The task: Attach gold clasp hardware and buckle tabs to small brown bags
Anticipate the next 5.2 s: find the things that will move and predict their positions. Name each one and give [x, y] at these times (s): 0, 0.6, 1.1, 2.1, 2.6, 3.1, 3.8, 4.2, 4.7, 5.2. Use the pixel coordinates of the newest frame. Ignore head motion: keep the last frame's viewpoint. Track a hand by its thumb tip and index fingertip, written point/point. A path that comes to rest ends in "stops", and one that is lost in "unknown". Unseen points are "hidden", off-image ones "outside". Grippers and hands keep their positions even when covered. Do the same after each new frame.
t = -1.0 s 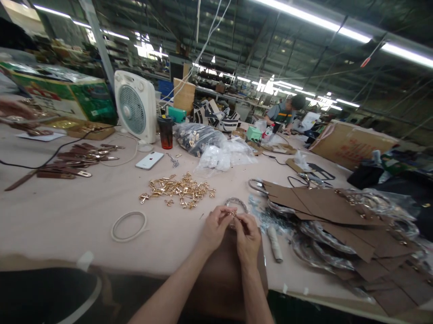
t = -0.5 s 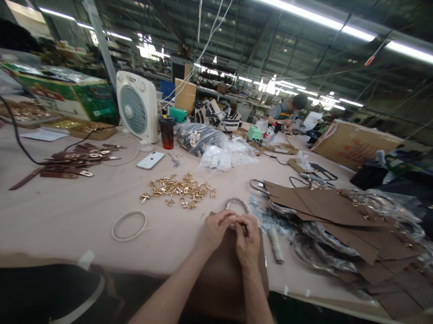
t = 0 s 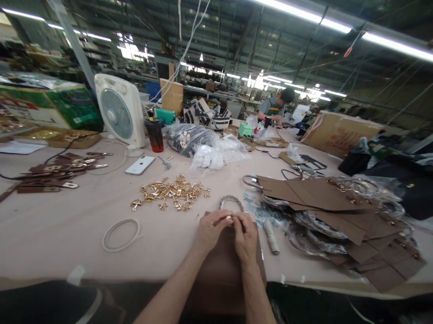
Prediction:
small brown handbag: [225, 257] [220, 263] [222, 267] [224, 269] [224, 269] [225, 268] [225, 267] [225, 268] [224, 273] [224, 271]
gold clasp piece: [230, 219] [235, 219] [255, 217] [233, 226] [231, 226] [230, 227] [231, 230] [230, 231] stops
left hand: [230, 220]/[232, 215] [232, 223]/[235, 215] [229, 248]/[230, 240] [225, 247]/[221, 243] [221, 243]/[221, 239] [213, 236]/[215, 230] [214, 220]/[213, 216] [218, 225]/[217, 229] stops
right hand: [236, 219]/[231, 219] [236, 217]/[229, 218] [257, 216]/[258, 212] [235, 226]/[232, 225] [233, 226]/[230, 225] [232, 230]/[229, 227] [234, 232]/[229, 230] [234, 233]/[228, 231] stops

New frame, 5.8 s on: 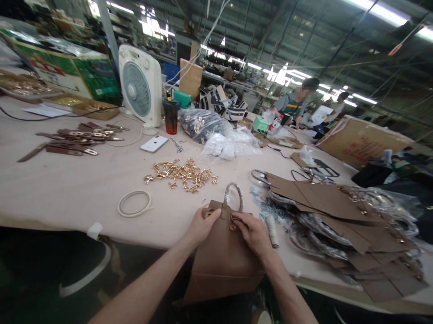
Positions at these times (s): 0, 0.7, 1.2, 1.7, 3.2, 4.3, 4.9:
gold clasp piece: [233, 217] [233, 216] [240, 210] [240, 213] [233, 213] [231, 216] hidden
left hand: [222, 210]/[222, 212] [220, 209]/[221, 208] [229, 212]/[236, 208] [236, 214]/[239, 214] [227, 234]/[233, 233] [220, 206]/[216, 210] [219, 203]/[220, 208]
right hand: [238, 221]/[231, 216] [237, 220]/[231, 215] [241, 215]/[239, 210] [238, 218]/[237, 213] [235, 217]/[230, 213] stops

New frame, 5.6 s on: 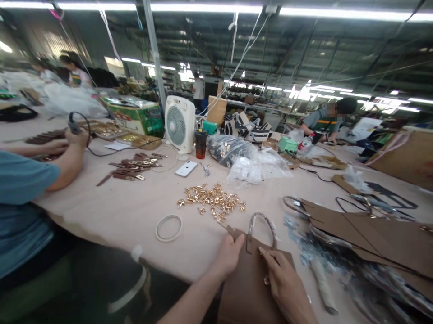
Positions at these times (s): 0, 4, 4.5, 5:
small brown handbag: [252, 281] [260, 250] [245, 276] [242, 277]
right hand: [273, 269]/[260, 248] [282, 275]/[295, 253] [282, 282]/[290, 260] [317, 308]/[319, 289]

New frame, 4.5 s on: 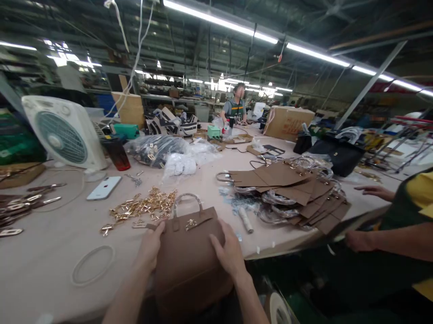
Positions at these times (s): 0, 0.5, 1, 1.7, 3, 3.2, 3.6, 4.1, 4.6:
small brown handbag: [189, 252] [192, 255] [192, 252] [182, 261] [180, 249] [177, 245] [180, 242] [187, 250] [197, 253]
gold clasp piece: hidden hidden hidden hidden hidden hidden [149, 189] [176, 192] [183, 229]
left hand: [166, 221]/[167, 219] [166, 224]/[169, 219] [161, 222]/[167, 220] [165, 222]/[170, 223] [160, 222]/[167, 223] [158, 223]/[166, 223] [159, 220]/[167, 221] [163, 217]/[169, 218] [174, 213]/[179, 213]
right hand: [215, 237]/[218, 219] [235, 238]/[236, 225] [240, 236]/[243, 226] [174, 211]/[173, 204] [154, 189]/[151, 189] [153, 189]/[154, 191] [150, 186]/[151, 186] [176, 188]/[179, 186] [185, 231]/[181, 227]

